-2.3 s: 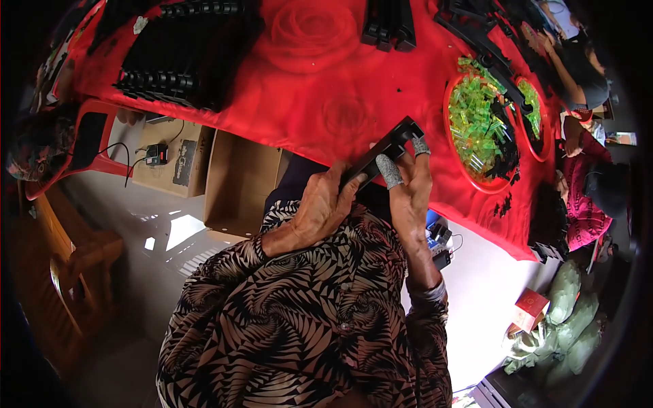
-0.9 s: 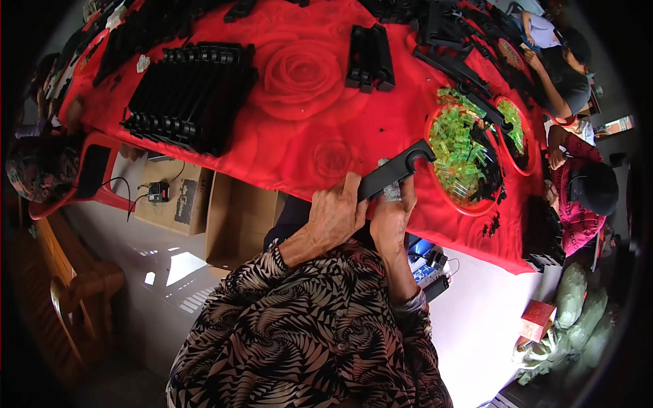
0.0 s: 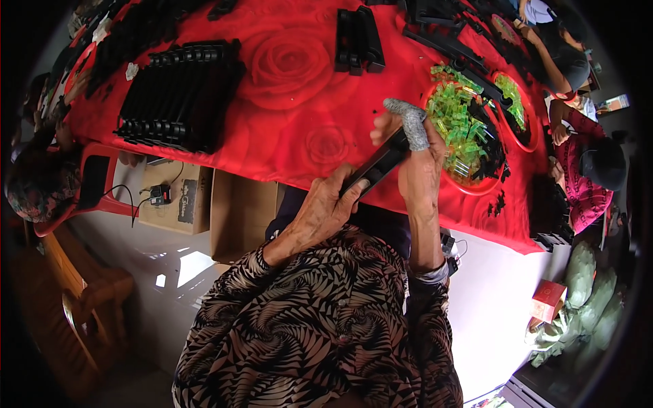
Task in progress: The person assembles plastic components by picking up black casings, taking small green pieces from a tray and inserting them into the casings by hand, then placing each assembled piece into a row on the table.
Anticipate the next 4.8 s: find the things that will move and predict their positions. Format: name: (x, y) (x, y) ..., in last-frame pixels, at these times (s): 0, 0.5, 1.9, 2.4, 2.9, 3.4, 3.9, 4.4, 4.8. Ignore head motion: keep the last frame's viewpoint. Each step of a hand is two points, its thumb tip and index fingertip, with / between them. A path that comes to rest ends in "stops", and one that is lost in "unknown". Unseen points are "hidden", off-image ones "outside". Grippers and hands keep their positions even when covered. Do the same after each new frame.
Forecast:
long black plastic casing: (377, 166) (373, 174) (363, 150) (374, 152) (327, 169) (317, 177) (319, 183) (326, 183) (331, 169)
left hand: (362, 182)/(355, 189) (359, 186)/(355, 194) (359, 187)/(340, 146) (363, 195)/(350, 149) (325, 135)/(330, 116) (304, 133)/(308, 139) (301, 140)/(305, 142) (317, 141)/(326, 145) (305, 108)/(321, 123)
right hand: (413, 117)/(396, 103) (394, 131)/(384, 126) (367, 159)/(355, 151) (375, 160)/(363, 151) (333, 195)/(337, 183) (329, 191)/(326, 183) (328, 195)/(329, 190) (330, 193)/(333, 189) (349, 198)/(338, 185)

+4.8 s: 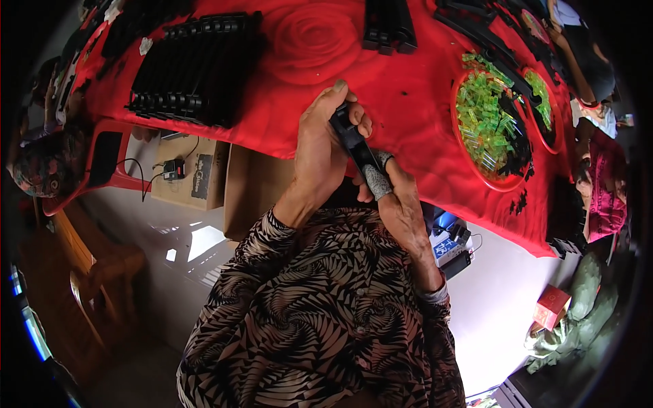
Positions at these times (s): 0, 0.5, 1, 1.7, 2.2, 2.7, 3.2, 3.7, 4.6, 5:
long black plastic casing: (359, 150) (368, 156) (378, 160) (388, 140) (394, 148) (405, 149) (389, 117) (411, 137) (397, 152) (406, 157)
left hand: (336, 83)/(352, 100) (370, 114)/(380, 118) (388, 122)/(393, 127) (354, 47)/(375, 66) (406, 81)/(409, 89) (420, 92)/(425, 106) (298, 63)/(329, 59) (351, 142)/(360, 133) (379, 165)/(379, 155) (393, 175)/(384, 161)
right hand: (374, 182)/(364, 167) (371, 170)/(373, 169) (374, 170)/(376, 175) (388, 188)/(407, 141) (391, 168)/(376, 155) (401, 184)/(396, 164) (405, 192)/(379, 172) (441, 144)/(415, 124) (410, 152)/(394, 143) (412, 162)/(394, 142)

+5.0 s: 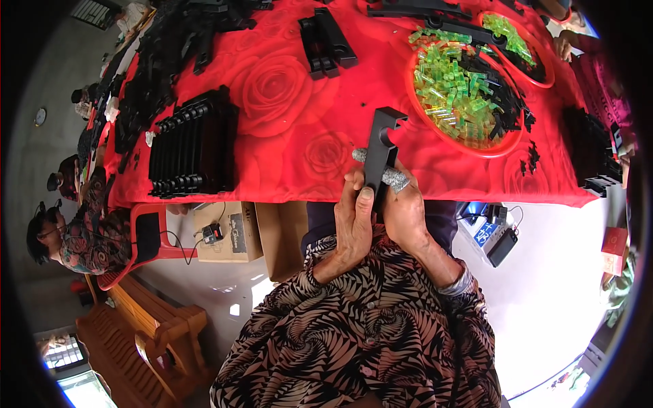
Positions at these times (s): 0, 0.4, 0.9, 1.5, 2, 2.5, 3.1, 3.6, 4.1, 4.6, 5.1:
long black plastic casing: (377, 166) (379, 170) (361, 167) (359, 168) (367, 164) (375, 163) (375, 169) (333, 157) (237, 141) stops
left hand: (366, 189)/(363, 177) (371, 191)/(365, 188) (341, 170)/(378, 188) (340, 172)/(372, 201) (358, 178)/(370, 181) (364, 182)/(374, 188) (371, 181)/(381, 174) (353, 189)/(335, 166) (254, 158)/(238, 151) (248, 164)/(241, 153) (244, 162)/(239, 155)
right hand: (382, 170)/(361, 157) (389, 166)/(366, 157) (392, 159)/(385, 146) (383, 179)/(380, 161) (375, 200)/(374, 149) (380, 200)/(378, 153) (381, 190)/(384, 151) (392, 178)/(398, 150) (400, 173)/(400, 155) (399, 174)/(396, 158) (406, 194)/(401, 174)

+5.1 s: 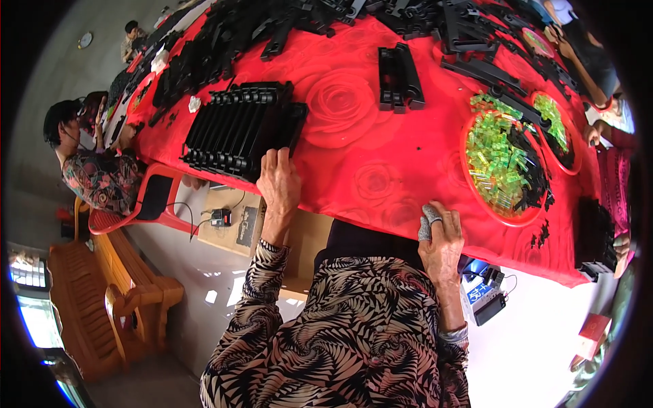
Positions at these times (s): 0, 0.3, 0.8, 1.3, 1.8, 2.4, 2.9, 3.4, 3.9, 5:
long black plastic casing: (409, 72) (409, 72) (407, 61) (405, 81) (389, 215) (401, 229) (402, 231) (406, 227) stops
left hand: (289, 161)/(287, 153) (292, 156)/(287, 147) (420, 95)/(431, 85) (405, 81)/(417, 77) (404, 200)/(410, 175) (399, 210)/(405, 209) (378, 233)/(400, 235) (385, 229)/(404, 236) (384, 227)/(400, 238) (387, 229)/(396, 240)
right hand: (430, 237)/(431, 218) (427, 236)/(431, 221) (427, 240)/(429, 219) (421, 236)/(424, 213) (422, 229)/(430, 213) (432, 191)/(434, 177) (457, 192)/(460, 178) (486, 164)/(485, 155) (459, 211)/(465, 199) (412, 241)/(416, 233)

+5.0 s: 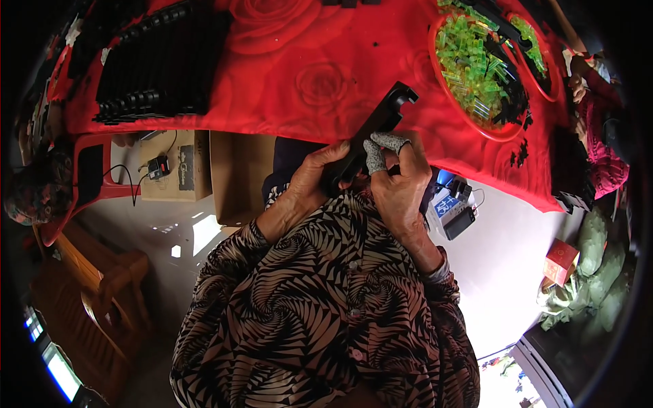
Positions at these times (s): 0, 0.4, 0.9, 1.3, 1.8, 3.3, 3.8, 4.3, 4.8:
long black plastic casing: (367, 139) (366, 137) (367, 137) (368, 135) (368, 131) (360, 123) (363, 118) (366, 114) (357, 106)
left hand: (342, 141)/(355, 153) (342, 140)/(355, 150) (342, 140)/(355, 149) (342, 139)/(355, 151) (344, 142)/(352, 156) (355, 133)/(358, 114) (351, 126)/(360, 105) (360, 126)/(362, 103) (350, 107)/(357, 112)
right hand: (375, 153)/(380, 143) (380, 167)/(382, 152) (382, 168)/(384, 161) (381, 153)/(390, 139) (380, 143)/(392, 132) (397, 150)/(396, 128) (389, 137)/(390, 119) (403, 137)/(399, 117) (419, 112)/(424, 78)

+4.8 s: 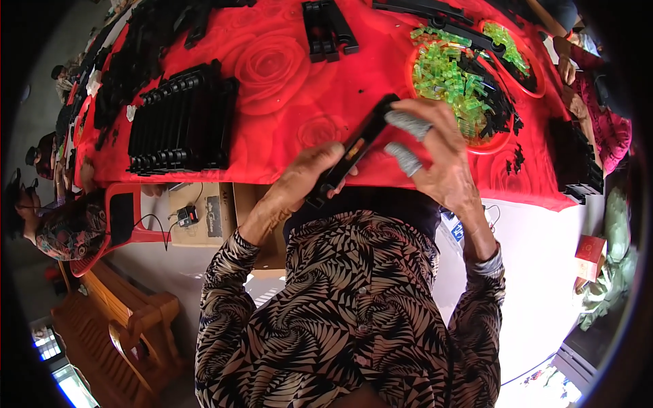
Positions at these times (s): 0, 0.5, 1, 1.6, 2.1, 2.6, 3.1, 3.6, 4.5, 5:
long black plastic casing: (353, 151) (355, 149) (357, 160) (358, 159) (362, 159) (357, 166) (350, 159) (354, 157) (341, 154) (373, 156)
left hand: (346, 153)/(356, 156) (338, 152)/(351, 161) (336, 172)/(346, 163) (337, 178)/(349, 163) (344, 177)/(351, 155) (343, 172)/(350, 160) (357, 188)/(341, 153) (360, 187)/(348, 155) (354, 184)/(344, 163) (378, 178)/(378, 173)
right hand: (402, 148)/(397, 117) (372, 192)/(364, 170) (362, 198)/(352, 172) (359, 199)/(360, 186) (363, 203)/(354, 174) (391, 192)/(388, 163) (489, 143)/(484, 131) (485, 139)/(478, 125) (481, 142)/(482, 138) (407, 199)/(407, 185)

